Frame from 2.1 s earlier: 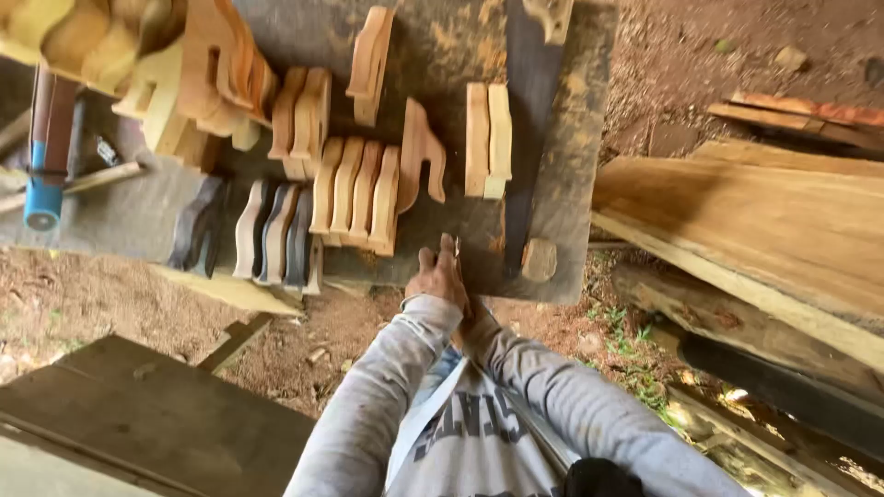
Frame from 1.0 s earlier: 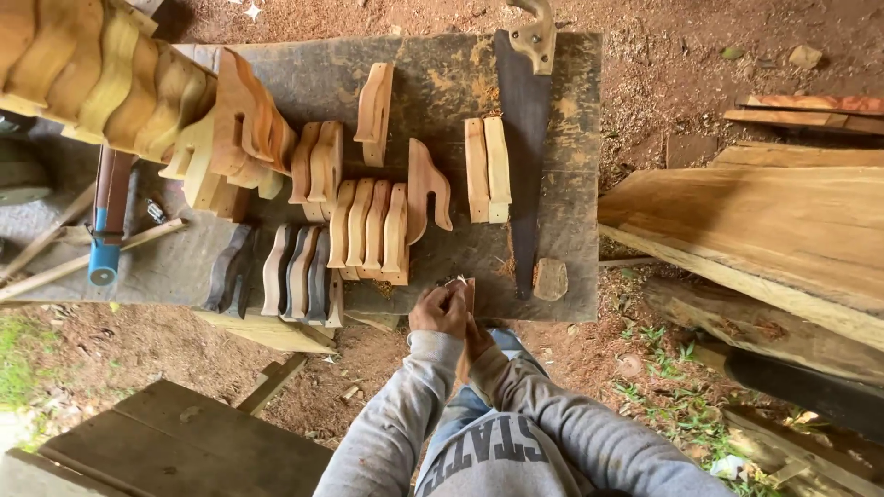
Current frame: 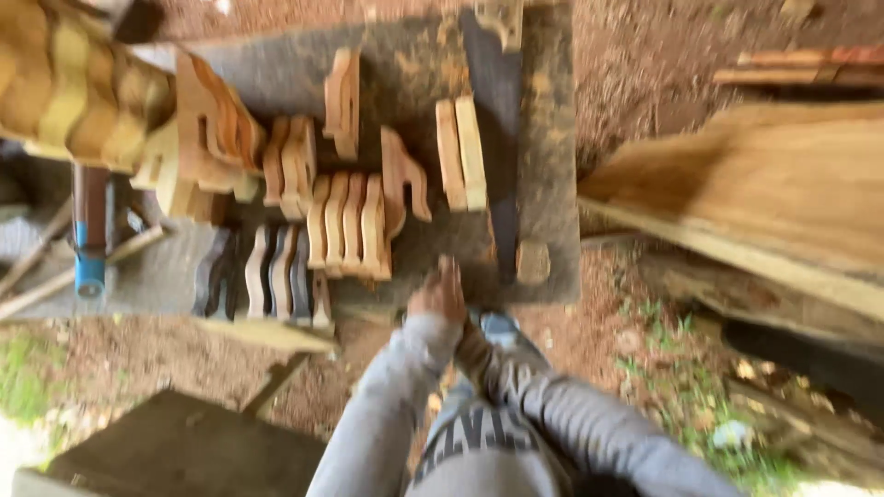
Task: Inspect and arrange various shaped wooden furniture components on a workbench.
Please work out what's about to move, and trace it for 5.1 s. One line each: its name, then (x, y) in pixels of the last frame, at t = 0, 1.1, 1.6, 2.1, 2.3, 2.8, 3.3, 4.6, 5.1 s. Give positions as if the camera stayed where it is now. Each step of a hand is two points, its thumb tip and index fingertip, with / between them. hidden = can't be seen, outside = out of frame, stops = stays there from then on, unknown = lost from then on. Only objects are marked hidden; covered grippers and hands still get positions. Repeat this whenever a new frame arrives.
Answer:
curved slotted wooden piece: hidden (460, 303) (459, 318) (458, 334) (473, 340) (480, 342) (470, 325) (470, 327) (468, 343)
small folded sandpaper: (447, 264) (447, 269) (446, 260) (411, 294) (434, 320) (462, 288) (460, 336) (445, 292) (455, 284)
left hand: (458, 295)/(451, 272) (446, 277)/(439, 282) (449, 273)/(441, 282) (420, 288)/(414, 290) (444, 308)/(432, 310) (461, 295)/(445, 301) (464, 327)/(452, 332) (441, 294)/(434, 303) (456, 288)/(446, 302)
right hand: (437, 330)/(444, 313) (467, 322)/(465, 321) (462, 321)/(459, 327) (472, 352)/(467, 331) (467, 323)/(479, 337) (481, 327)/(486, 339) (475, 311)/(481, 332) (468, 349)/(463, 341) (460, 370)/(463, 349)

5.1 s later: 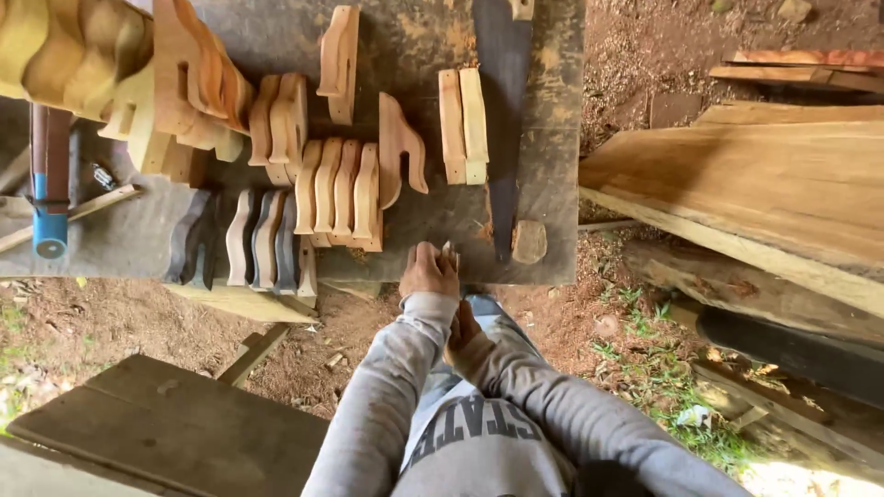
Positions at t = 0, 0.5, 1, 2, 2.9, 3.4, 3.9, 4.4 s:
curved slotted wooden piece: (454, 315) (450, 304) hidden hidden (477, 314) (480, 329) (476, 312) (478, 307)
small folded sandpaper: (447, 254) (429, 275) (439, 259) (443, 248) (462, 308) (465, 273) hidden hidden
left hand: (448, 258)/(437, 271) (444, 278)/(433, 275) (452, 273)/(447, 266) (451, 270)/(446, 253) (465, 327)/(472, 301) (460, 296)/(477, 272) (487, 341)/(499, 319) (492, 366)/(511, 352)
right hand: (444, 341)/(449, 321) (445, 321)/(442, 319) (452, 314)/(445, 310) (449, 311)/(446, 301) (492, 307)/(472, 309) (486, 314)/(478, 314) (497, 307)/(481, 321) (499, 307)/(481, 319)

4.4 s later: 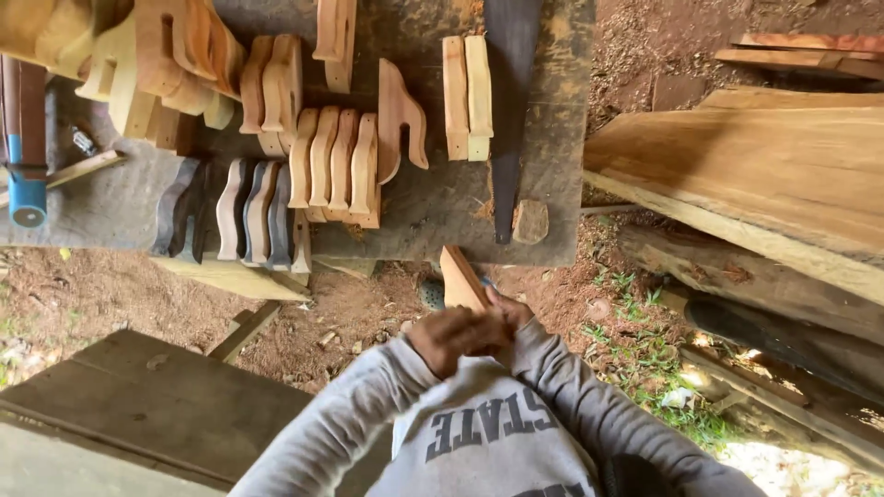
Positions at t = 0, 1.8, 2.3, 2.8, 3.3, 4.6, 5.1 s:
curved slotted wooden piece: (464, 287) (482, 291) (476, 287) (479, 272) (467, 317) (465, 252) (485, 261)
small folded sandpaper: hidden (454, 236) (452, 270) (449, 314) (426, 342) hidden (447, 283)
left hand: (477, 348)/(497, 334) (440, 282)/(462, 241) (523, 364)/(506, 368) (450, 346)/(451, 316) (443, 348)/(445, 338) (504, 294)/(470, 260) (472, 304)/(459, 269)
right hand: (486, 288)/(467, 300) (493, 268)/(491, 267) (489, 266)/(489, 279) (497, 254)/(492, 262) (489, 277)/(482, 269) (489, 274)/(481, 256) (506, 257)/(495, 244)

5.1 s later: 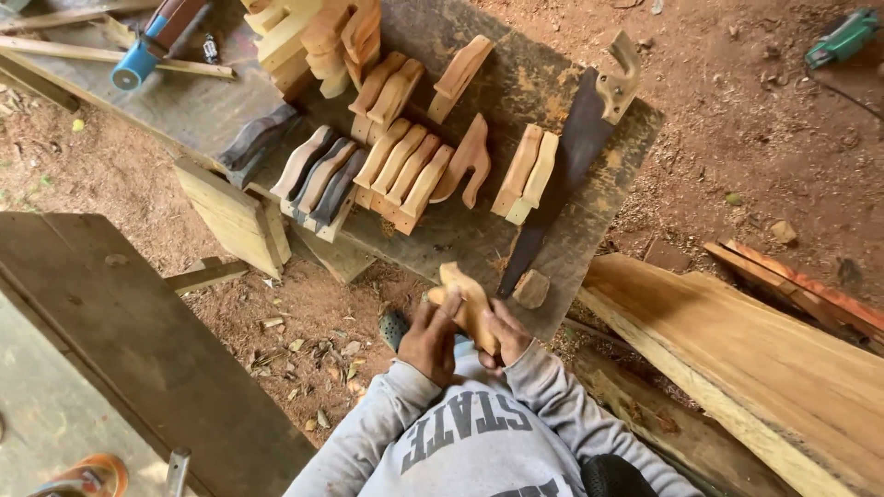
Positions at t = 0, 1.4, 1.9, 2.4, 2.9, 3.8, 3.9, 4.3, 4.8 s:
curved slotted wooden piece: (468, 305) (471, 270) (474, 271) (469, 268) (471, 268) (468, 278) (467, 263) (465, 270) (470, 274)
small folded sandpaper: (445, 300) (462, 272) (457, 249) (447, 285) (450, 262) (443, 311) (445, 290) (444, 306) (450, 306)
left hand: (453, 326)/(462, 293) (464, 304)/(463, 256) (457, 285)/(462, 252) (455, 311)/(451, 280) (452, 294)/(452, 266) (438, 327)/(444, 301) stops
right hand: (489, 309)/(481, 297) (486, 306)/(478, 237) (484, 307)/(479, 239) (477, 305)/(482, 238) stops

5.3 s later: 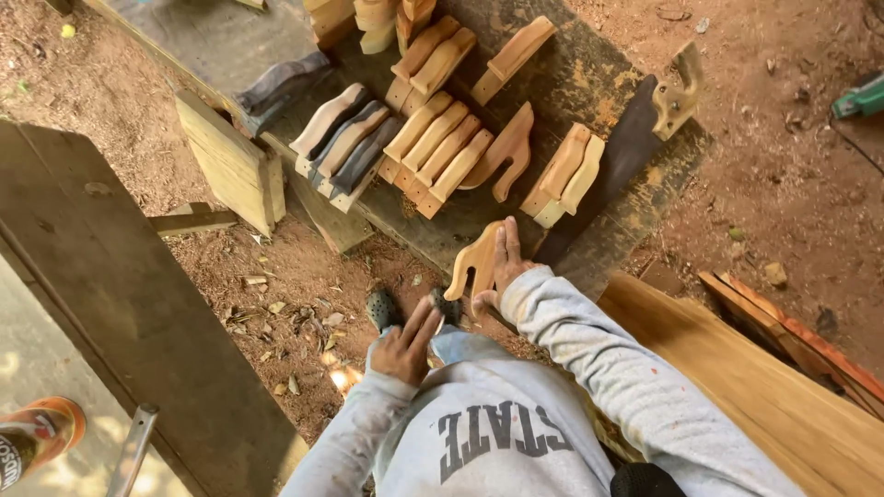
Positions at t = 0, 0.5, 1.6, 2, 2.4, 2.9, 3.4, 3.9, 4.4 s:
curved slotted wooden piece: (477, 262) (479, 252) (476, 252) (475, 264) (475, 261) (475, 255) (489, 265) (457, 310) (483, 308)
small folded sandpaper: (437, 306) (461, 278) (452, 277) (451, 290) (452, 298) (438, 298) (349, 340) (368, 337) (401, 315)
left hand: (425, 331)/(444, 306) (434, 311)/(468, 295) (442, 313)/(447, 278) (448, 307)/(448, 281) (440, 313)/(447, 284) (424, 338)/(437, 290) (354, 353)/(356, 340) (366, 359)/(366, 337) (403, 337)/(405, 313)
right hand: (481, 294)/(501, 226) (480, 296)/(500, 223) (478, 299)/(500, 228) (478, 303)/(501, 234) (477, 301)/(501, 230) (476, 296)/(504, 218) (462, 286)/(519, 228) (442, 357)/(461, 263) (488, 345)/(472, 263)

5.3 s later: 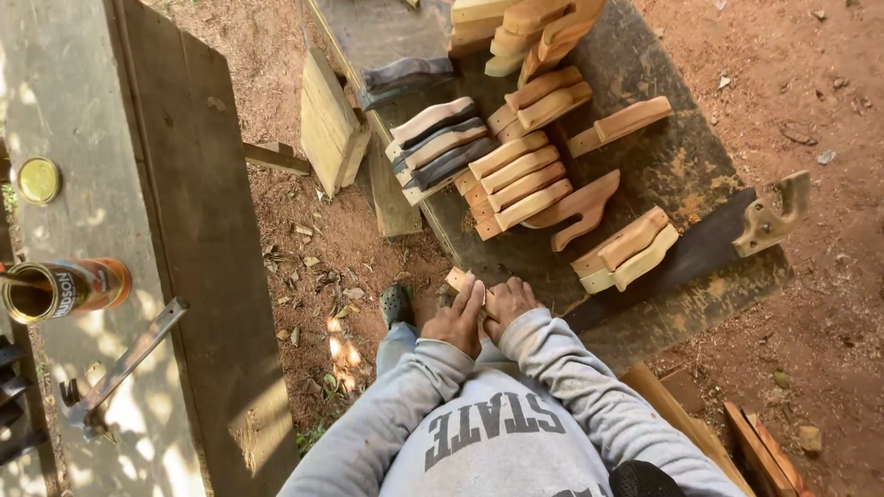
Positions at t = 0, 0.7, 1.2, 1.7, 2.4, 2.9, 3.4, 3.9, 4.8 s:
curved slotted wooden piece: (474, 291) (487, 297) (488, 282) (496, 289) (493, 286) stops
small folded sandpaper: (481, 295) (467, 272) (469, 268) (471, 264) (452, 266) (465, 269) (460, 260) (459, 262) (462, 271)
left hand: (462, 323)/(479, 279) (453, 318)/(475, 274) (441, 290)/(438, 259) (474, 302)/(479, 262) (458, 287)/(456, 266) (478, 284)/(470, 265) (473, 279)/(465, 249) (466, 280)/(469, 256) (470, 289)/(468, 256)
right hand: (492, 322)/(498, 293) (490, 322)/(505, 295) (497, 316)/(507, 289) (506, 317)/(515, 295) (499, 306)/(507, 281) stops

